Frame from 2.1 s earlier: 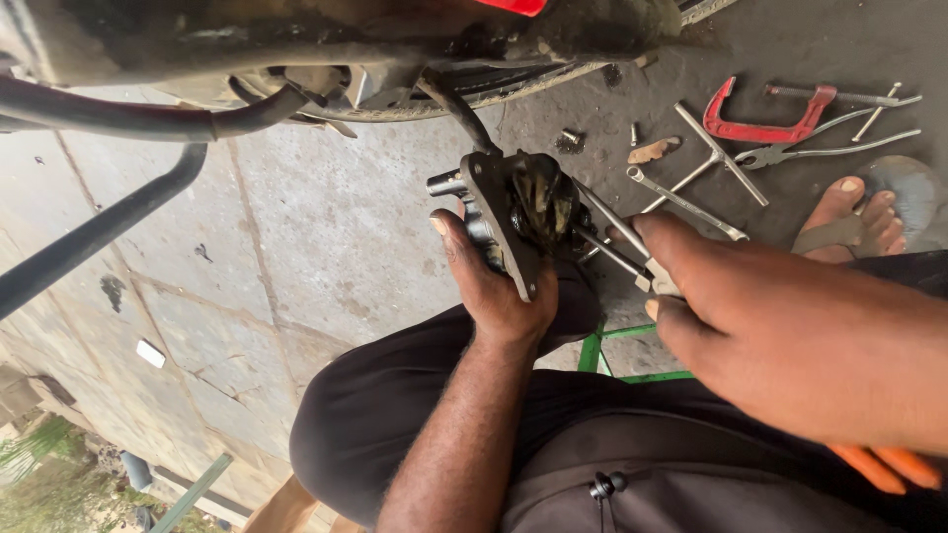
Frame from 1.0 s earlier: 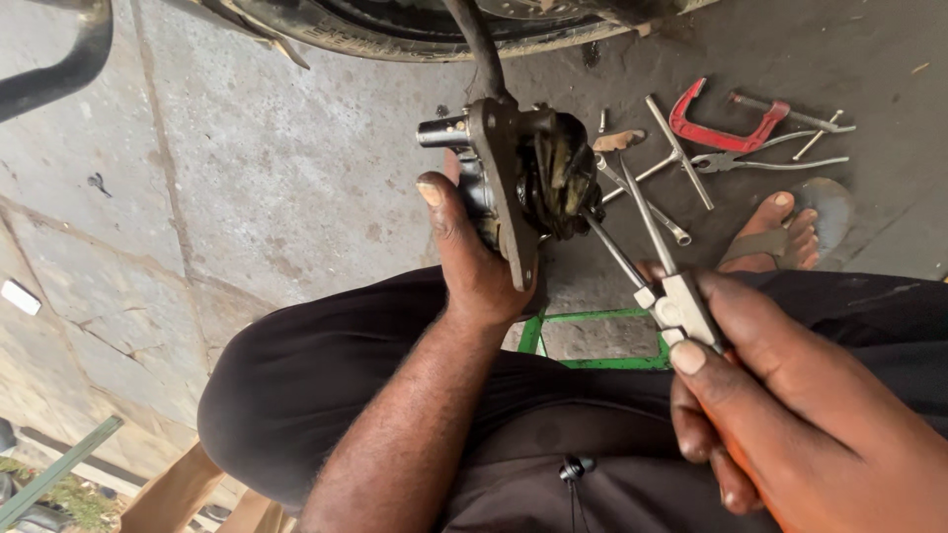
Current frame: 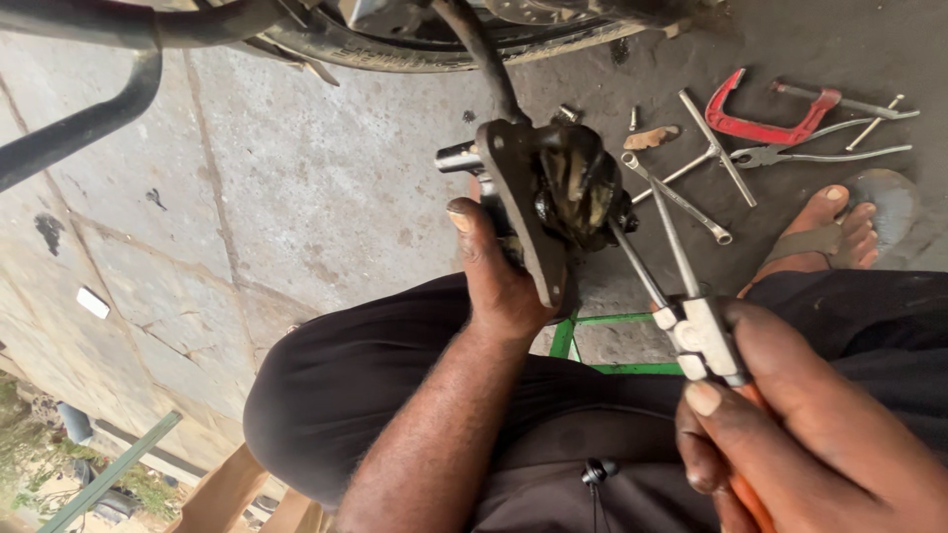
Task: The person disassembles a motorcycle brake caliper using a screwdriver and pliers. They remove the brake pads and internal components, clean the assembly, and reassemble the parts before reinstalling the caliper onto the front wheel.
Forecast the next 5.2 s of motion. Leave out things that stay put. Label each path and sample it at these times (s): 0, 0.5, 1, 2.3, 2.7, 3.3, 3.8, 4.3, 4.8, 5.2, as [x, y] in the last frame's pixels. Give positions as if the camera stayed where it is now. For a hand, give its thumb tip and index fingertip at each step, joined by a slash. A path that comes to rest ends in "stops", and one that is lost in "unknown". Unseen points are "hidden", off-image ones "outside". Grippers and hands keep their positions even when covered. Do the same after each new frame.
black brake caliper: [548, 192] [551, 192] [559, 201] [555, 216] [564, 214] [572, 195] [570, 172] [565, 172] [537, 181] [528, 184]
orange-handled circlip pliers: [704, 341] [784, 218] [719, 241] [727, 278] [705, 299] [747, 243] [819, 340] [737, 309] [676, 310] [678, 308]
left hand: [451, 215]/[518, 145] [452, 205]/[544, 143] [461, 198]/[551, 144] [450, 195]/[565, 170] [472, 196]/[561, 188] [476, 187]/[553, 130] [481, 182]/[545, 116] [486, 200]/[530, 117] [467, 204]/[511, 130] [453, 200]/[496, 127]
right hand: [700, 403]/[683, 334] [682, 312]/[761, 200] [634, 302]/[691, 190] [619, 319]/[690, 218] [607, 321]/[671, 239] [689, 317]/[719, 212] [844, 375]/[765, 295] [748, 369]/[700, 277] [669, 373]/[653, 310] [678, 372]/[651, 319]

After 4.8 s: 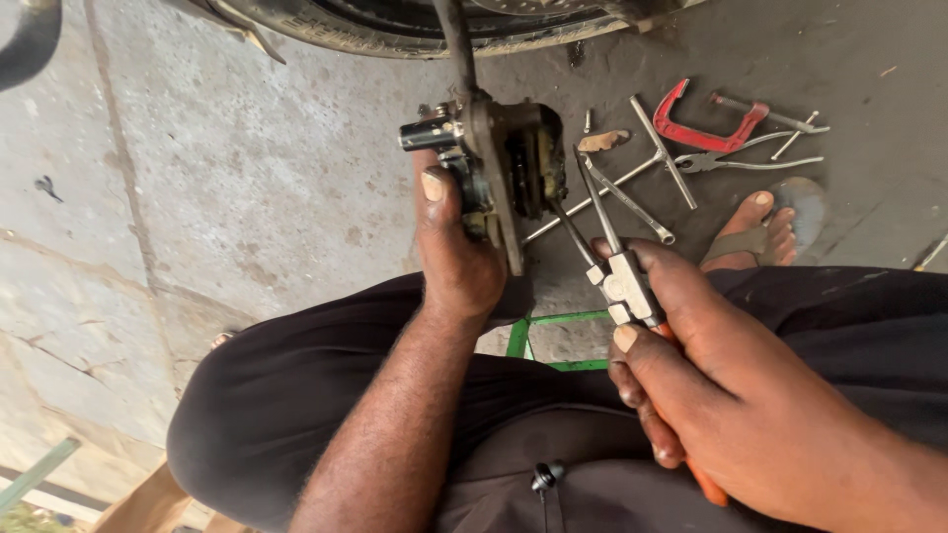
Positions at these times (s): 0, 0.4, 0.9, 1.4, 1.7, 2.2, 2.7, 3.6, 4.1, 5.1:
black brake caliper: [501, 166] [491, 170] [484, 177] [500, 160] [519, 147] [539, 134] [538, 146] [605, 162] [594, 184] [595, 168]
orange-handled circlip pliers: [627, 290] [629, 288] [640, 301] [664, 319] [662, 356] [668, 343] [660, 332] [707, 336] [739, 336] [759, 333]
left hand: [434, 184]/[474, 117] [418, 181]/[458, 113] [402, 184]/[471, 133] [423, 175]/[484, 119] [444, 163]/[519, 104] [459, 149]/[532, 90] [451, 159]/[551, 104] [495, 157]/[619, 102] [526, 200]/[645, 134] [542, 175]/[594, 112]
right hand: [622, 347]/[605, 292] [631, 346]/[604, 299] [635, 371]/[609, 294] [651, 387]/[632, 311] [641, 412]/[634, 319] [650, 396]/[646, 323] [637, 377]/[649, 299] [678, 372]/[674, 318] [714, 372]/[678, 324] [739, 376]/[710, 315]

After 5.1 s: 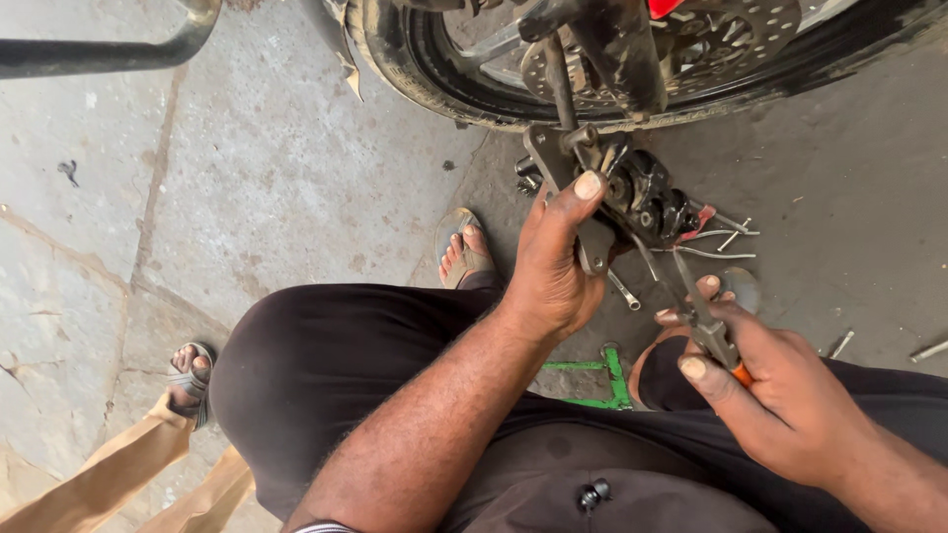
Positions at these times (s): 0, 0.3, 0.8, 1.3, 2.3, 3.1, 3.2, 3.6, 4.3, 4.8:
black brake caliper: [615, 190] [615, 187] [616, 188] [614, 187] [603, 195] [607, 184] [609, 184] [606, 190] [593, 190] [574, 185]
orange-handled circlip pliers: [711, 333] [714, 336] [720, 335] [690, 295] [691, 298] [704, 298] [705, 293] [699, 315] [665, 290] [646, 288]
left hand: [585, 184]/[615, 159] [585, 179]/[622, 158] [586, 178]/[620, 156] [591, 167]/[623, 157] [570, 175]/[626, 173] [596, 178]/[631, 172] [594, 178]/[628, 170] [580, 174]/[626, 176] [583, 175]/[592, 154] [525, 153]/[571, 146]
right hand: [697, 364]/[677, 322] [693, 365]/[682, 330] [702, 367]/[685, 325] [670, 314]/[676, 299] [675, 318]/[686, 272] [686, 326]/[687, 304] [684, 322]/[688, 310] [676, 336]/[677, 295] [641, 316]/[652, 318] [634, 317]/[650, 292]

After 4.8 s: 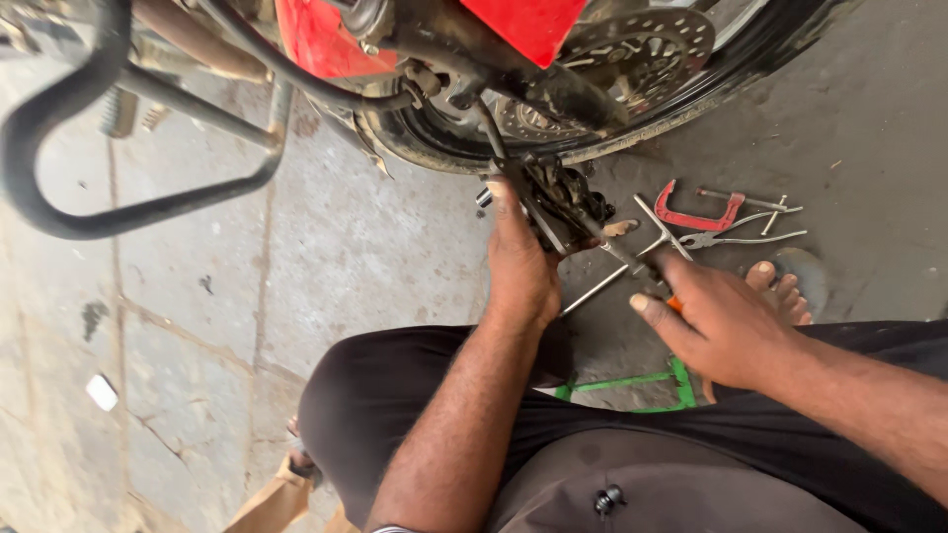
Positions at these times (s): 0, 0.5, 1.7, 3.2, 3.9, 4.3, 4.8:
black brake caliper: [551, 200] [549, 199] [530, 186] [527, 205] [532, 204] stops
orange-handled circlip pliers: [647, 275] hidden [705, 222] stops
left hand: [496, 184]/[547, 169] [487, 180]/[552, 167] [535, 206]/[510, 185] [520, 226]/[466, 167] [522, 218]/[469, 166] [527, 219]/[476, 170] [527, 220]/[477, 169]
right hand: [641, 304]/[656, 279] [672, 266]/[698, 210] [554, 224]/[555, 177] [533, 239]/[541, 186] [536, 232]/[552, 182] [550, 234]/[557, 175] [544, 232]/[556, 174]

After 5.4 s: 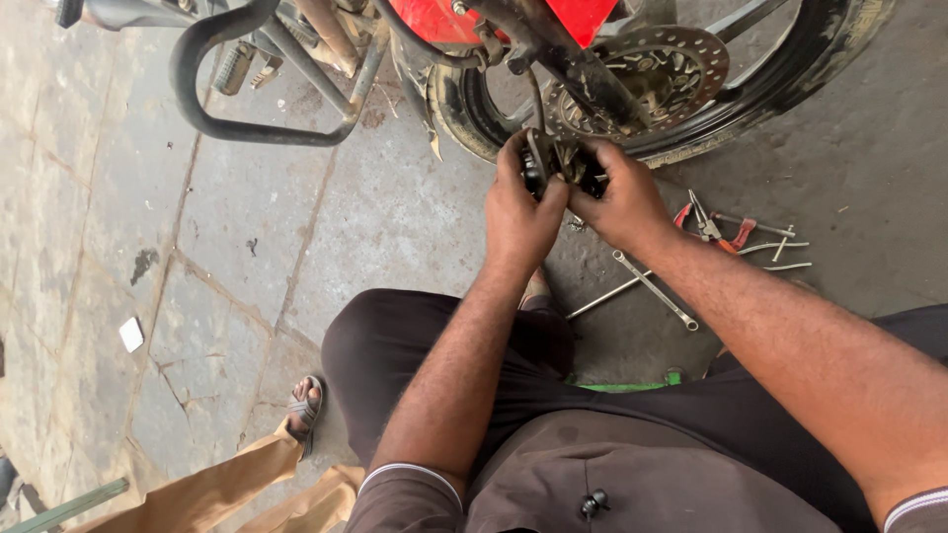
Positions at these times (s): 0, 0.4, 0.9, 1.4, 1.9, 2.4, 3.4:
black brake caliper: [563, 164] [564, 166] [559, 163] [564, 151] [567, 145] [563, 137] [564, 135]

